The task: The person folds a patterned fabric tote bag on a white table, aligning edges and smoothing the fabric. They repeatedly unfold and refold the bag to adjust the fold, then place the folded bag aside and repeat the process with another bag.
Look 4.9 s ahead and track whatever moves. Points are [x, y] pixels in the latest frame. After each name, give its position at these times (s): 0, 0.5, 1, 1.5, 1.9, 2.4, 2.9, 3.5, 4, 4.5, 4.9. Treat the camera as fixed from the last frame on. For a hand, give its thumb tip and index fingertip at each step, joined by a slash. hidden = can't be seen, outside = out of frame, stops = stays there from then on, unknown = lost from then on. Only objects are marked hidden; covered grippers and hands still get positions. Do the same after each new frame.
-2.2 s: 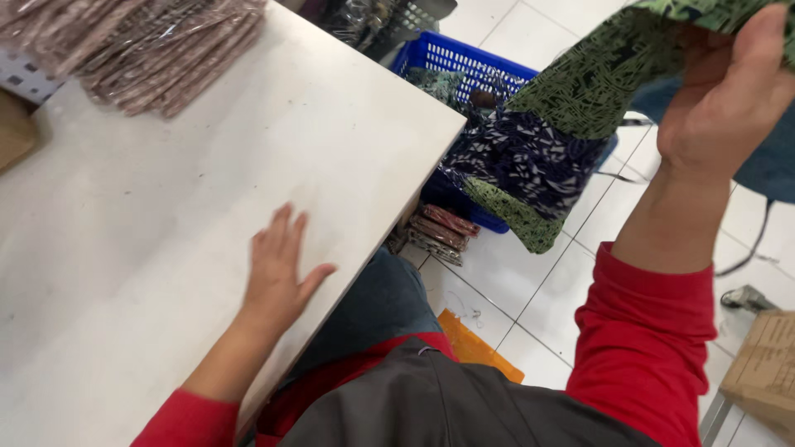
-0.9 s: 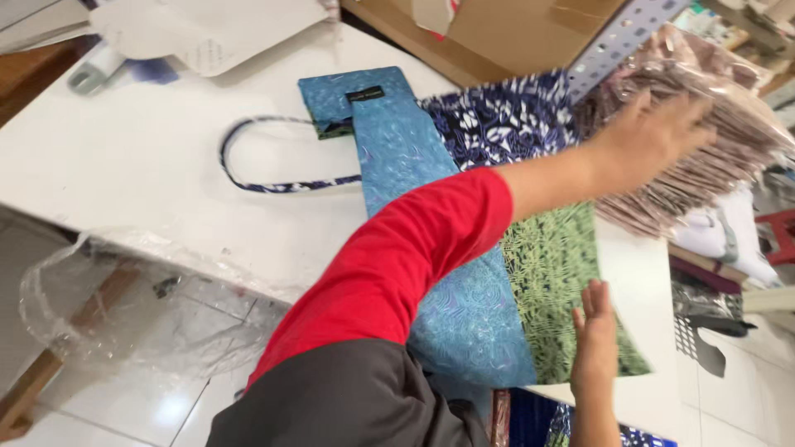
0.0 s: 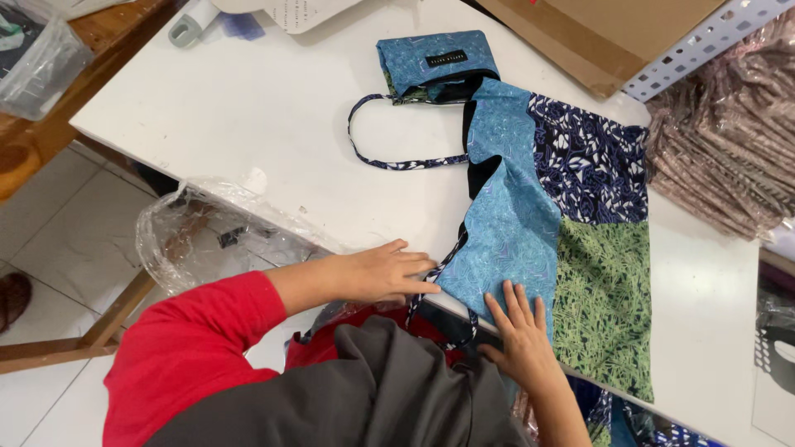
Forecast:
blue, green and navy patchwork tote bag: [553, 230] [564, 224] [567, 228] [559, 232] [574, 247] [592, 257] [597, 261] [622, 258] [675, 213] outside [566, 225]
left hand: [404, 301]/[439, 288] [421, 290]/[429, 289] [436, 223]/[453, 207] [393, 173]/[410, 149] [461, 142]/[475, 147] [534, 120]/[529, 104] [562, 117]/[561, 145] [533, 135]/[544, 124] unknown
right hand: [484, 347]/[490, 297] [495, 328]/[483, 309] [495, 343]/[494, 332] [494, 357]/[483, 343] [646, 403]/[621, 392] [677, 399]/[656, 377] [666, 406]/[654, 394] [700, 392]/[694, 391] outside unknown

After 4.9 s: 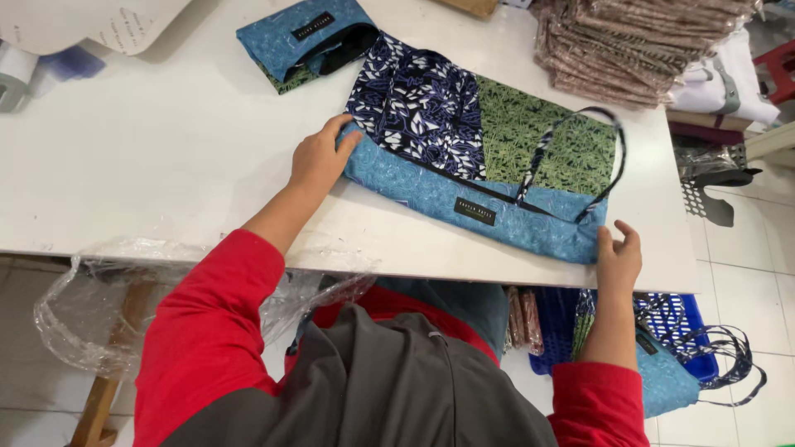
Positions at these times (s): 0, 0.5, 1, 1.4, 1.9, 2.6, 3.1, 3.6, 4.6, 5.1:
blue, green and navy patchwork tote bag: [478, 161] [473, 156] [476, 161] [473, 172] [519, 139] [570, 72] [488, 173] [485, 181] [482, 175] [479, 182]
left hand: [354, 138]/[346, 123] [341, 152]/[336, 153] [355, 149]/[341, 135] [330, 195]/[331, 156] [387, 67]/[380, 24] outside [360, 141]/[351, 122] [354, 140]/[356, 135] [354, 140]/[356, 134] [378, 98]/[359, 80]
right hand: [604, 232]/[616, 226] [600, 240]/[608, 238] [599, 223]/[623, 220] [591, 262]/[602, 261] [719, 174]/[710, 172] outside [611, 233]/[627, 223] [618, 232]/[631, 226] [620, 220]/[631, 215] [611, 193]/[622, 197]

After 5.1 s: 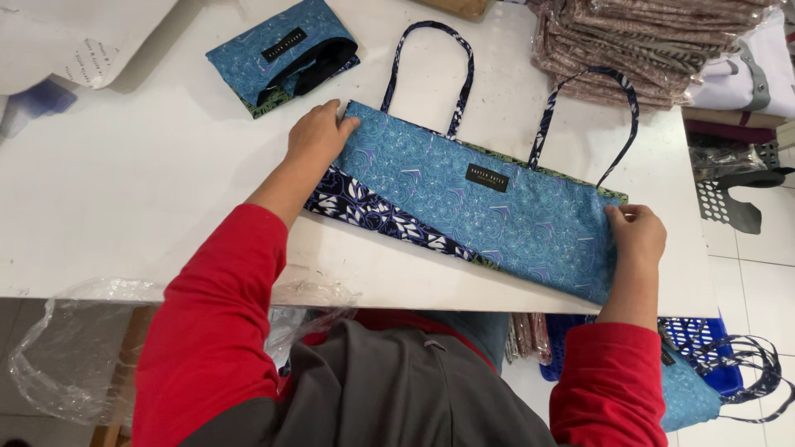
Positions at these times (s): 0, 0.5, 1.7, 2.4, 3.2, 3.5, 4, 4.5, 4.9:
blue, green and navy patchwork tote bag: [470, 205] [467, 200] [519, 126] [462, 198] [451, 199] [456, 198] [454, 183] [456, 176] [473, 187]
left hand: [355, 123]/[333, 103] [355, 112]/[340, 104] [349, 77]/[345, 66] [326, 257]/[358, 258] [330, 295]/[346, 277] [360, 247]/[372, 228] [372, 177]/[356, 189] [369, 167]/[354, 153] [354, 177]/[342, 147]
right hand: [612, 210]/[625, 213] [607, 198]/[627, 191] [707, 210]/[724, 208] [605, 334]/[587, 292] [402, 215]/[403, 208] [416, 191]/[418, 186] [466, 132]/[466, 132] [478, 126]/[475, 118] [536, 227]/[545, 193]

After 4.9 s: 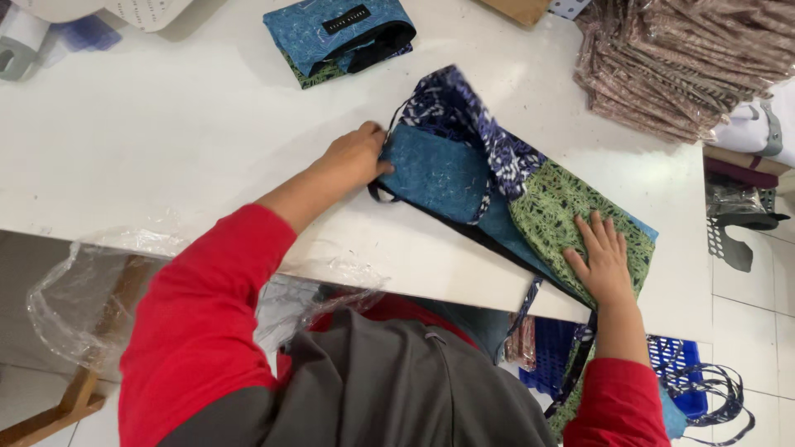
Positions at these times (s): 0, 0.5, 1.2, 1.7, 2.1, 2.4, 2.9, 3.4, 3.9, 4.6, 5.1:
blue, green and navy patchwork tote bag: [512, 192] [530, 140] [507, 158] [566, 206] [543, 202] [551, 203] [557, 207] [553, 213] [570, 219] [499, 191] [533, 189]
left hand: [393, 163]/[386, 129] [455, 257]/[473, 225] [418, 280]/[424, 277] [368, 203]/[384, 200] [350, 162]/[344, 143] [531, 173]/[550, 138] [529, 120]/[541, 86] [504, 81]/[521, 77] [648, 204]/[659, 179] [479, 185]/[477, 159] [528, 65]/[573, 45]
right hand: [565, 244]/[580, 210] [581, 232]/[599, 209] [529, 216]/[532, 216] [693, 294]/[698, 293] [578, 270]/[600, 244] [604, 258]/[617, 239] [646, 325]/[668, 320] [634, 338]/[655, 334] [656, 360]/[668, 358] [456, 308]/[451, 300] [560, 323]/[556, 315]

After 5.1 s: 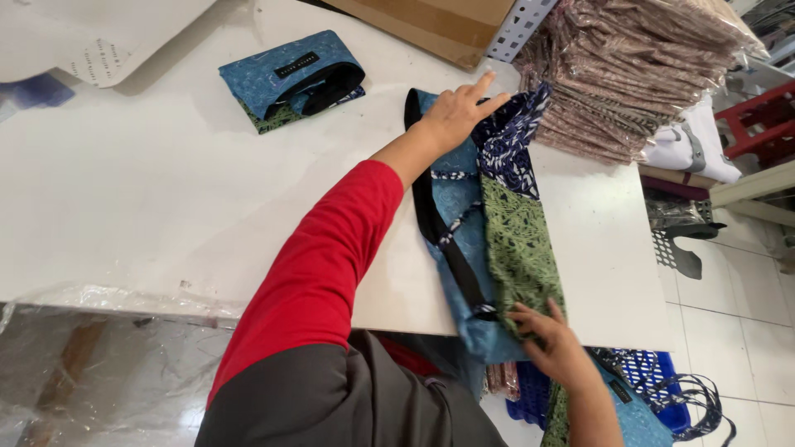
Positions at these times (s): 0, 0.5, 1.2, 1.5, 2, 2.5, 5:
blue, green and navy patchwork tote bag: [487, 217] [513, 227] [459, 216] [473, 228] [476, 224] [469, 219] [462, 223]
left hand: [469, 110]/[505, 93] [505, 125]/[504, 124] [506, 314]/[543, 292] [538, 337]/[560, 339] [534, 319]/[550, 320] [510, 321]/[531, 314] [391, 103]/[396, 99]
right hand: [527, 342]/[523, 335] [606, 381]/[606, 374] [541, 361]/[544, 351] [541, 373]/[558, 372] [517, 334]/[533, 332] [521, 345]/[539, 348] [516, 326]/[537, 314]

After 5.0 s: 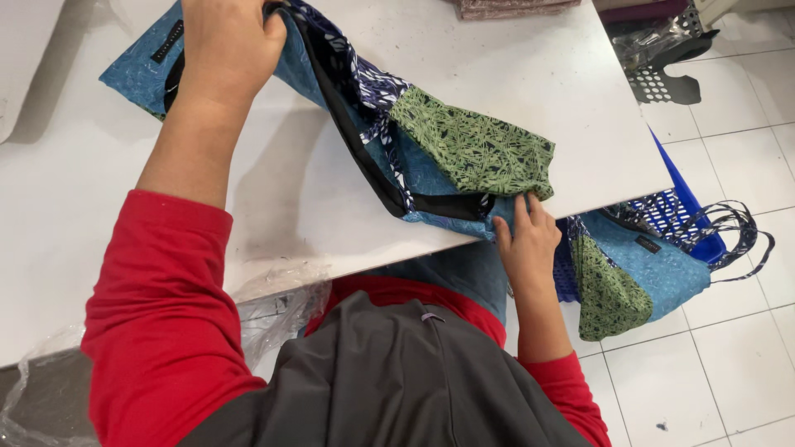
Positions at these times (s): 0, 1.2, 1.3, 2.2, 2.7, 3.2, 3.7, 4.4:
blue, green and navy patchwork tote bag: [404, 130] [372, 161] [373, 157] [364, 154] [372, 167] [369, 175] [373, 177] [390, 184]
left hand: [268, 17]/[271, 10] [459, 204]/[479, 173] [486, 214]/[518, 189] [467, 172]/[478, 166] [483, 220]/[495, 212] [481, 233]/[497, 222] [487, 236]/[498, 230] [271, 181]/[287, 166]
right hand: [498, 218]/[516, 199] [497, 240]/[506, 230] [495, 232]/[505, 220] [508, 226]/[512, 212] [515, 236]/[524, 219] [511, 237]/[523, 233] [522, 255]/[521, 252] [524, 260]/[524, 248]

